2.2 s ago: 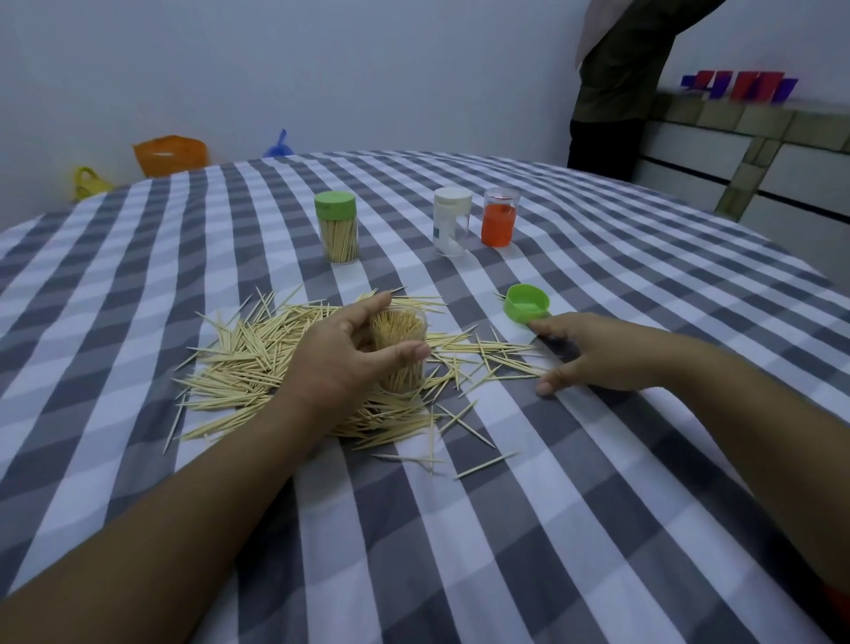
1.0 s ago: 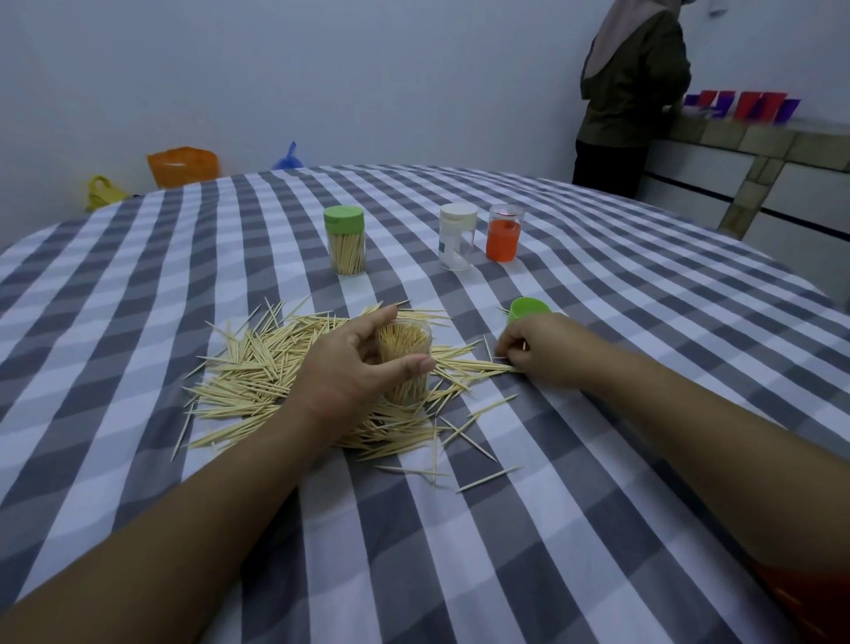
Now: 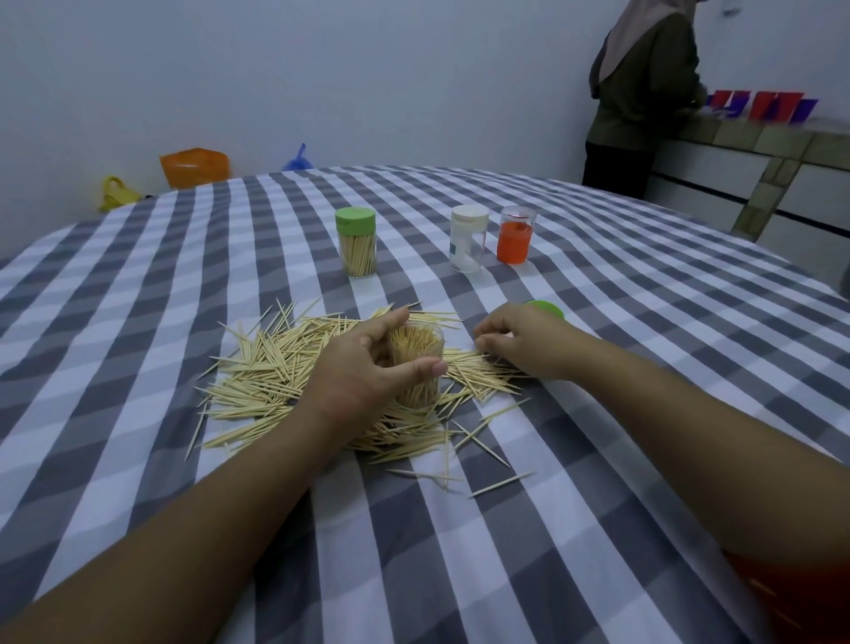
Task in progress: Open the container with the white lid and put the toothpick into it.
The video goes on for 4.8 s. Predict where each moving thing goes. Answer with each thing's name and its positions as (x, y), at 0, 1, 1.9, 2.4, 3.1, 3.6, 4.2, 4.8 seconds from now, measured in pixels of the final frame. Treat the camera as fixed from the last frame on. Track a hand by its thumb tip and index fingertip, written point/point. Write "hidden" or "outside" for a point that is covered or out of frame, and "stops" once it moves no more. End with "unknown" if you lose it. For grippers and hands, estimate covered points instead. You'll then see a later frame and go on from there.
small bunch of toothpicks: (483, 367) (472, 377) (470, 270) (442, 326) (430, 337) (414, 340) (419, 341) hidden
right hand: (476, 336)/(468, 335) (496, 378)/(471, 375) (463, 261)/(453, 257) (431, 292)/(435, 263) (442, 286)/(440, 264) (418, 317)/(401, 315) (431, 318)/(421, 313) (523, 381)/(499, 348)

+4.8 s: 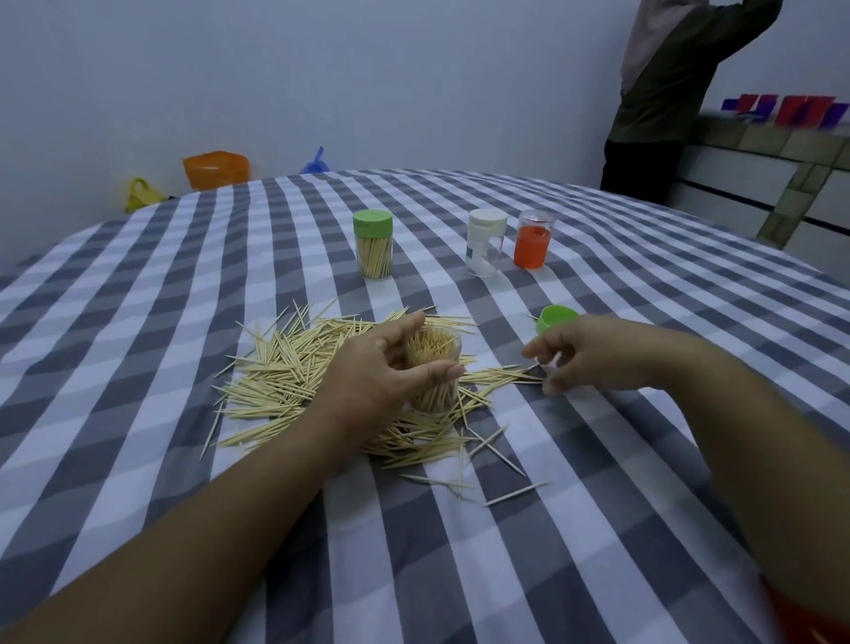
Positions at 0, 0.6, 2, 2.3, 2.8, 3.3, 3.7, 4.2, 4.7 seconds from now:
small bunch of toothpicks: (505, 376) (494, 379) (500, 342) (502, 329) (490, 284) (451, 336) (434, 342) (431, 348) hidden
left hand: (460, 367)/(423, 299) (443, 359)/(410, 300) (444, 354)/(406, 291) (460, 364)/(421, 295) (467, 368)/(430, 300) (470, 370)/(433, 297) (460, 362)/(443, 300) (463, 365)/(450, 311) (461, 372)/(426, 304)
right hand: (541, 389)/(515, 354) (503, 370)/(485, 366) (521, 348)/(509, 360) (500, 322)/(490, 339) (476, 280)/(461, 272) (471, 295)/(463, 276) (446, 319)/(430, 294) (451, 317)/(407, 326) (473, 320)/(450, 295)

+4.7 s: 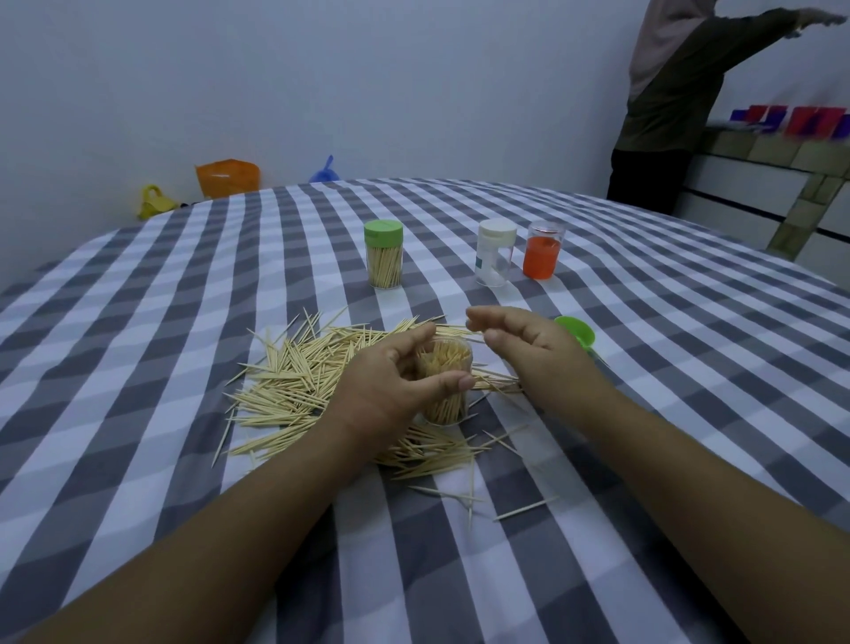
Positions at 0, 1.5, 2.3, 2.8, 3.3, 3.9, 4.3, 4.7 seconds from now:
open clear toothpick container: (444, 381) (419, 369) (420, 368) (420, 369) (422, 371) (447, 384) stops
small bunch of toothpicks: (495, 382) (462, 385) (502, 415) (486, 405) (505, 352) (525, 290) (463, 344) (456, 348)
left hand: (472, 383)/(437, 315) (446, 364)/(406, 309) (448, 364)/(410, 306) (448, 363)/(410, 305) (451, 368)/(412, 310) (479, 384)/(441, 317) stops
right hand: (483, 331)/(461, 306) (456, 377)/(445, 368) (511, 454)/(486, 402) (502, 393)/(489, 400) (508, 354)/(499, 362) (514, 287)/(501, 282) (472, 308)/(450, 317) (474, 314)/(462, 328)

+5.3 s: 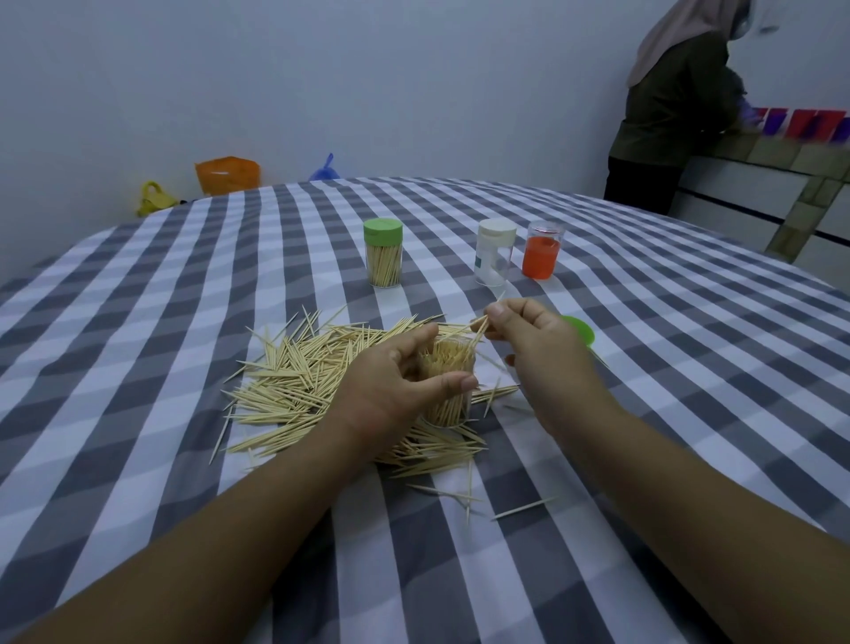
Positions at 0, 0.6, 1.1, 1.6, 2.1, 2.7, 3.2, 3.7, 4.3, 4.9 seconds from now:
open clear toothpick container: (446, 382) (445, 382) (419, 368) (417, 367) (417, 364) (415, 366) (417, 365) (416, 366) (445, 383) (450, 383)
small bunch of toothpicks: (471, 339) (448, 355) hidden hidden hidden hidden hidden hidden hidden hidden
small bunch of toothpicks: hidden hidden (439, 450) (439, 450) (434, 445) (449, 418) (454, 418) (486, 395) (523, 317) (461, 349)
left hand: (475, 383)/(440, 316) (475, 383)/(438, 316) (447, 365)/(412, 310) (445, 361)/(407, 307) (444, 361)/(407, 306) (444, 361)/(405, 306) (442, 361)/(406, 307) (444, 362)/(408, 310) (472, 383)/(435, 317) (476, 381)/(443, 314)
right hand: (494, 302)/(480, 315) (461, 330)/(444, 331) (510, 388)/(483, 368) (453, 430)/(443, 399) (401, 478)/(409, 404) (477, 412)/(456, 404) (457, 420)/(433, 394) (521, 383)/(500, 386) (518, 301)/(505, 297) (475, 306)/(458, 300)

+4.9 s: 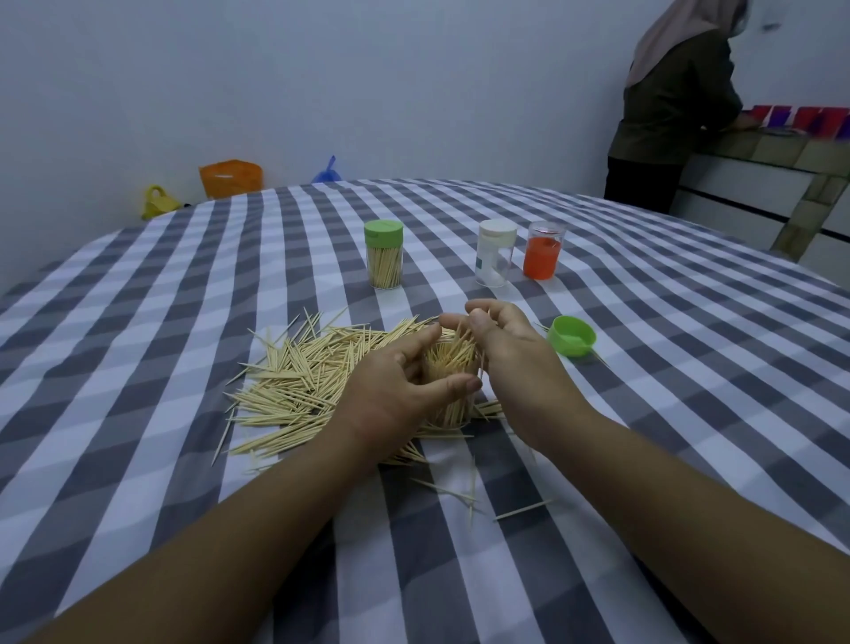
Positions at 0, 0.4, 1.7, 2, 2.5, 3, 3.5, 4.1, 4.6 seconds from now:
open clear toothpick container: (450, 384) (446, 384) (421, 368) (419, 368) (418, 366) (417, 368) (416, 369) (418, 369) (426, 372)
small bunch of toothpicks: hidden hidden (486, 408) (491, 408) (472, 418) (474, 411) (475, 411) (468, 400) (516, 346)
left hand: (475, 381)/(442, 315) (465, 381)/(439, 320) (449, 363)/(406, 306) (450, 364)/(406, 310) (441, 360)/(403, 307) (441, 358)/(405, 307) (438, 358)/(406, 305) (445, 357)/(406, 301) (450, 367)/(415, 310)
right hand: (474, 307)/(457, 301) (457, 330)/(433, 334) (509, 397)/(486, 385) (550, 431)/(514, 399) (460, 397)/(469, 366) (486, 400)/(462, 397) (479, 388)/(484, 404) (495, 395)/(480, 390) (516, 346)/(503, 360)

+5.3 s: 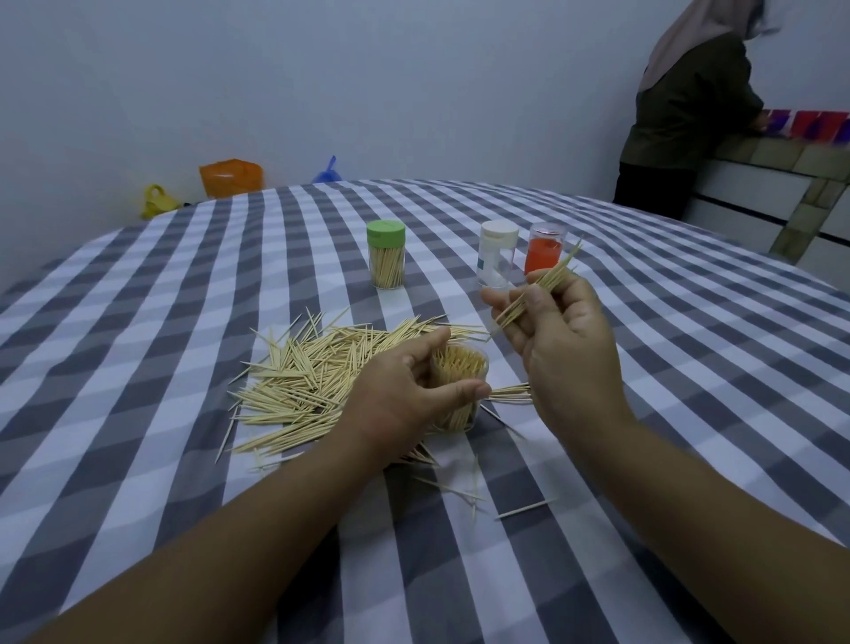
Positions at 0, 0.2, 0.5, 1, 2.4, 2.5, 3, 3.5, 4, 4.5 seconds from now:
open clear toothpick container: (458, 388) (457, 387) (456, 386) (452, 389) (414, 364) (413, 364) (415, 363) (417, 365) (419, 366) (429, 371)
small bunch of toothpicks: (537, 287) (497, 316) (461, 357) (447, 361) hidden hidden hidden hidden hidden hidden
small bunch of toothpicks: hidden hidden hidden hidden (455, 350) (455, 350) (455, 351) (469, 361) (461, 356) (494, 310)
left hand: (493, 393)/(447, 321) (491, 393)/(446, 323) (488, 392)/(460, 323) (484, 388)/(464, 332) (442, 356)/(401, 302) (440, 356)/(400, 301) (440, 355)/(403, 301) (441, 354)/(403, 301) (446, 359)/(406, 303) (457, 369)/(417, 304)
right hand: (529, 284)/(516, 275) (488, 316)/(478, 310) (485, 320)/(475, 297) (447, 345)/(433, 339) (490, 379)/(474, 378) (477, 370)/(461, 369) (434, 327)/(445, 298) (471, 343)/(454, 348) (483, 353)/(471, 350) (483, 306)/(471, 310)

